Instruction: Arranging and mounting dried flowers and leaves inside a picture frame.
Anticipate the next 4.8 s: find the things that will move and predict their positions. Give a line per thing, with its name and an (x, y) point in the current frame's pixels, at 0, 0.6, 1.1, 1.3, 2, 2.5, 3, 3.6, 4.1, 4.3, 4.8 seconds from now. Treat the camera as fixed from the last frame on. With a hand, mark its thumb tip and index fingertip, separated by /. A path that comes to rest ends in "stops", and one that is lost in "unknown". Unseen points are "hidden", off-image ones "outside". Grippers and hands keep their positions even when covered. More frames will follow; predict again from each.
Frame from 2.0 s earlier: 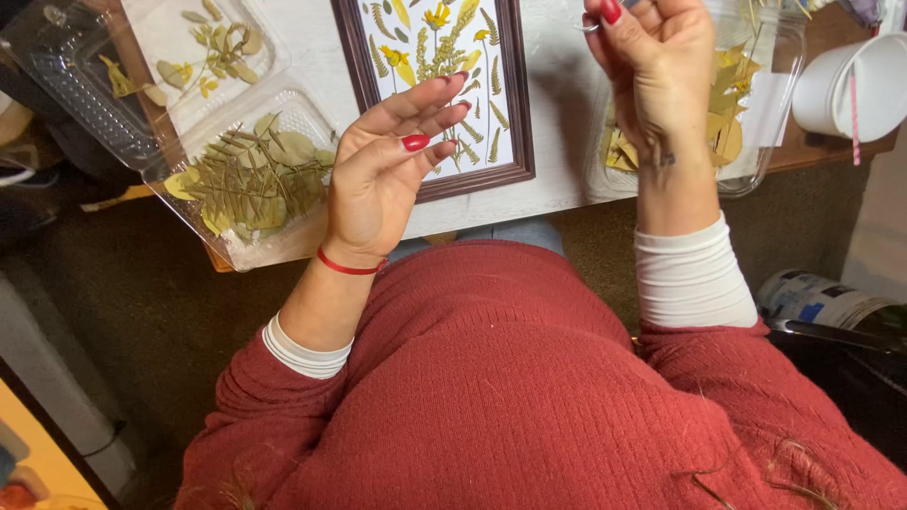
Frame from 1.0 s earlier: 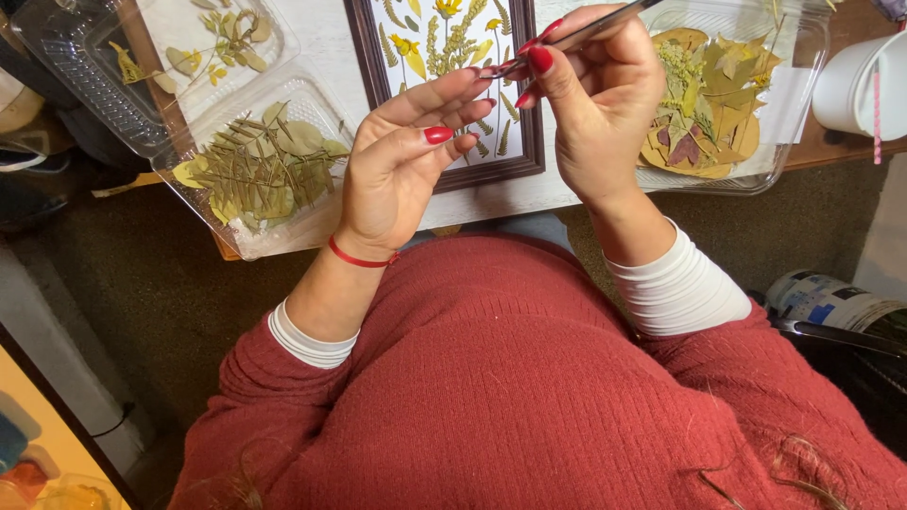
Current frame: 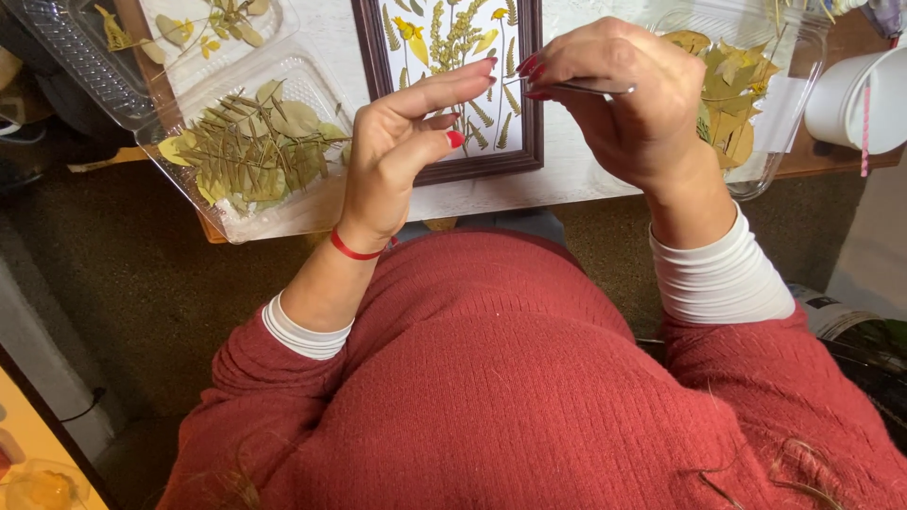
metal tweezers: (578, 86) (522, 108) (524, 79) (525, 78) (517, 56) (490, 71) (488, 72) (483, 53) (489, 47) (493, 44) (478, 34)
left hand: (443, 142)/(483, 87) (440, 146)/(481, 94) (444, 150)/(481, 96) (440, 130)/(446, 53) (464, 126)/(455, 114) (466, 125)/(456, 113) (466, 121)/(460, 122) (470, 122)/(465, 122) (462, 127)/(454, 118) (473, 112)/(468, 101) (483, 105)/(480, 98)
right hand: (536, 80)/(559, 72) (518, 89)/(532, 80) (515, 68)/(528, 64) (534, 60)/(552, 67) (532, 66)/(536, 62) (517, 78)/(517, 74) (513, 81)/(514, 77) (505, 68)/(506, 64) (512, 71)/(513, 66) (516, 75)/(526, 70) (511, 75)/(518, 67)

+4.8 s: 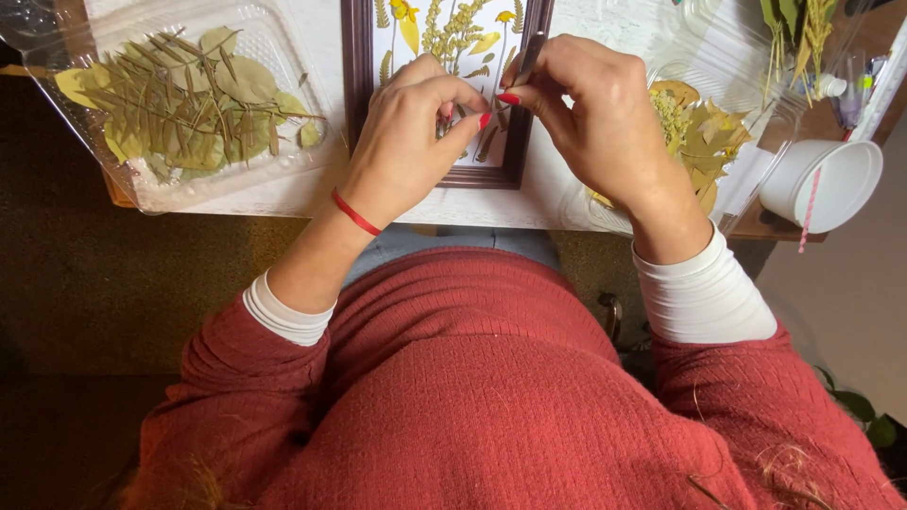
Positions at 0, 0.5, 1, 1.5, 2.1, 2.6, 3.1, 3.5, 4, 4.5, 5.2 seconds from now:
metal tweezers: (527, 64) (558, 52) (596, 18) (595, 41) stops
scissors with black and blue handles: hidden hidden hidden hidden outside (613, 42) (601, 52) (615, 40) (637, 48) (625, 65) (623, 64)
tiny green leaf piece: hidden hidden (499, 40) (511, 5) outside outside outside outside outside outside outside
left hand: (476, 118)/(474, 108) (473, 108)/(477, 101) (475, 58)/(485, 41) (485, 29)/(501, 4) (495, 2)/outside outside outside outside outside outside outside
right hand: (517, 93)/(527, 85) (538, 79)/(548, 69) (578, 53)/(606, 23) unknown

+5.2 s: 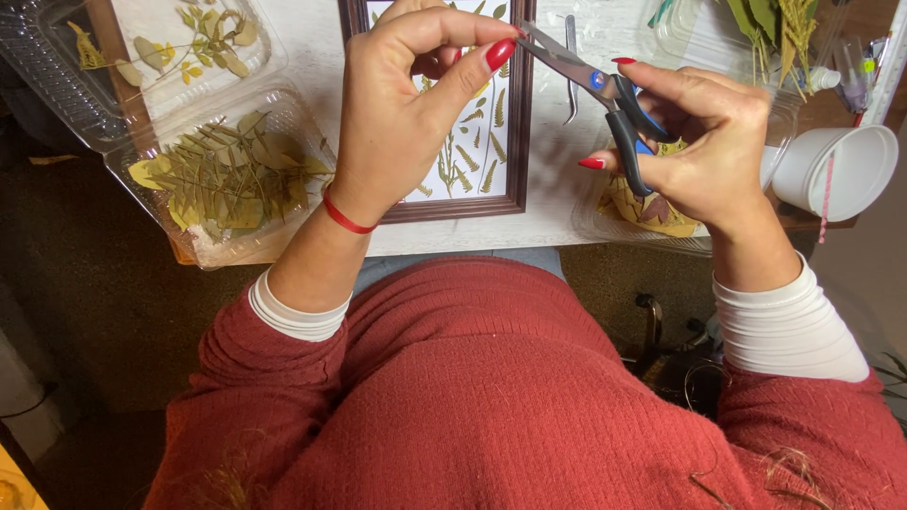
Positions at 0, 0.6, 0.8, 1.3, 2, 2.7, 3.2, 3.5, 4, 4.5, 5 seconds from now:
metal tweezers: (571, 74) (571, 74) (571, 74) (571, 74) (571, 74) (571, 74) (571, 74) (571, 74) (585, 55) (651, 69) hidden
scissors with black and blue handles: (605, 88) (606, 79) (604, 76) (610, 68) (593, 77) (604, 73) (612, 11) hidden hidden hidden hidden
tiny green leaf piece: (520, 34) (517, 34) (513, 35) (505, 22) (508, 15) (503, 16) (500, 16) (479, 16) (477, 45) (513, 68) (566, 95)
left hand: (498, 52)/(505, 35) (495, 55)/(499, 44) (492, 53)/(501, 37) (487, 44)/(490, 25) (493, 33)/(498, 15) (489, 20)/(471, 48) (480, 32)/(492, 13) (459, 39)/(471, 24) (454, 68)/(463, 51) (488, 88)/(498, 70) (538, 113)/(542, 101)
right hand: (593, 151)/(629, 74) (600, 136)/(633, 69) (602, 131)/(631, 64) (600, 130)/(638, 57) (583, 144)/(615, 73) (580, 148)/(620, 62) (618, 31)/outside unknown

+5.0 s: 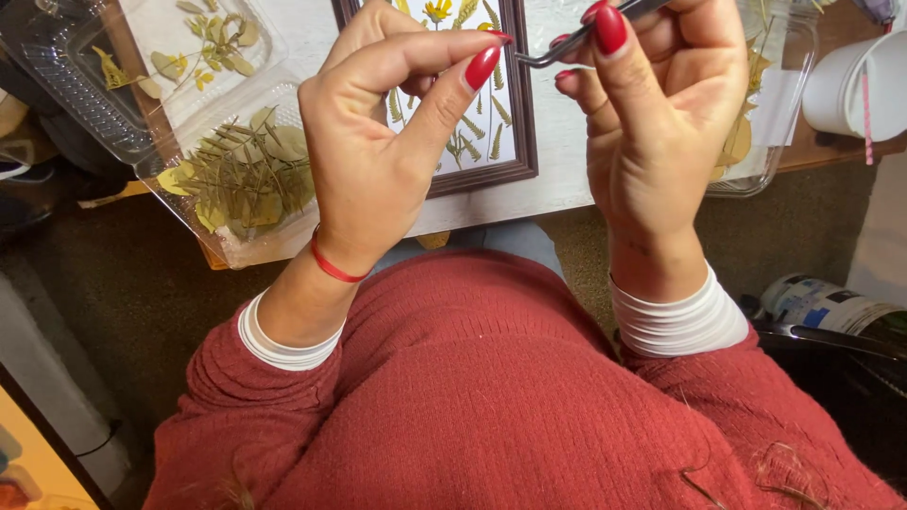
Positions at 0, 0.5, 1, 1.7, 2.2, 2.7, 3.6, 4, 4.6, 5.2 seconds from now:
metal tweezers: hidden hidden (528, 108) (523, 6) (448, 53) (458, 80) (461, 92) (479, 101) (477, 102) (483, 108)
left hand: (484, 63)/(486, 51) (488, 71)/(486, 57) (483, 80)/(480, 55) (450, 160)/(428, 133) (485, 171)/(457, 147) (487, 170)/(464, 151) (479, 172)/(466, 160) (477, 174)/(472, 165) (477, 173)/(466, 163) (477, 177)/(471, 170)
right hand: (620, 23)/outside (604, 30)/(625, 5) (583, 38)/(597, 33) (619, 21)/(635, 13) (515, 75)/(518, 65) (506, 98)/(508, 82) (497, 114)/(501, 98) (504, 129)/(506, 112) (502, 127)/(504, 110) (503, 135)/(503, 119)

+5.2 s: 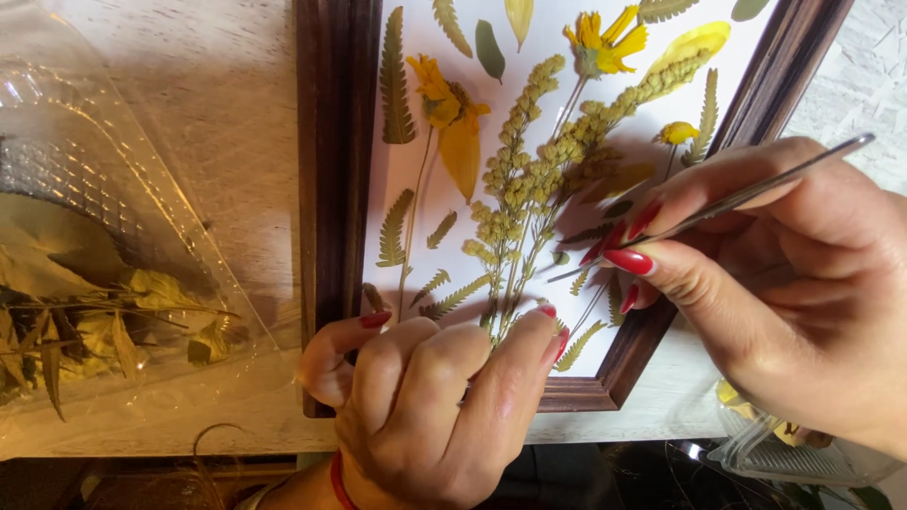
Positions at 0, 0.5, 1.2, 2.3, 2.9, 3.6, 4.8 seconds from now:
metal tweezers: (716, 210) (725, 224) (727, 212) (681, 242) (673, 242) (669, 235) (678, 249)
left hand: (542, 327)/(542, 316) (533, 341)/(540, 332) (554, 331)/(534, 306) (544, 339)/(549, 324) (566, 335)/(533, 323) (540, 330)/(536, 321) (552, 335)/(534, 310)
right hand: (652, 254)/(670, 211) (653, 267)/(677, 223) (659, 252)/(692, 207) (632, 291)/(639, 240) (630, 284)/(637, 238) (628, 279)/(633, 234) (627, 289)/(634, 242)

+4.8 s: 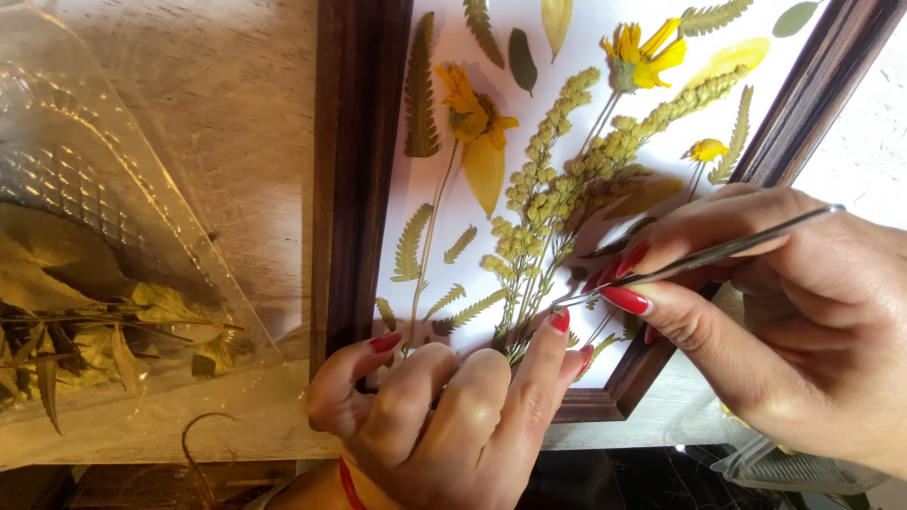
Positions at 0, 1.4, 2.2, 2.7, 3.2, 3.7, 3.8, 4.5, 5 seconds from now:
metal tweezers: (701, 258) (754, 239) (702, 424) (651, 412) (644, 405) (633, 401) (632, 400) (656, 388) (703, 446)
left hand: (565, 347)/(548, 322) (558, 351)/(549, 332) (583, 432)/(581, 326) (595, 445)/(578, 325) (586, 440)/(574, 328) (584, 439)/(570, 332) (579, 434)/(565, 322) (543, 440)/(308, 204) unknown
right hand: (644, 298)/(653, 249) (692, 270)/(720, 220) (695, 451)/(671, 435) (647, 427)/(627, 411) (641, 421)/(623, 404) (629, 416)/(612, 402) (629, 417)/(612, 401) (654, 406)/(635, 388) (680, 450)/(656, 444)

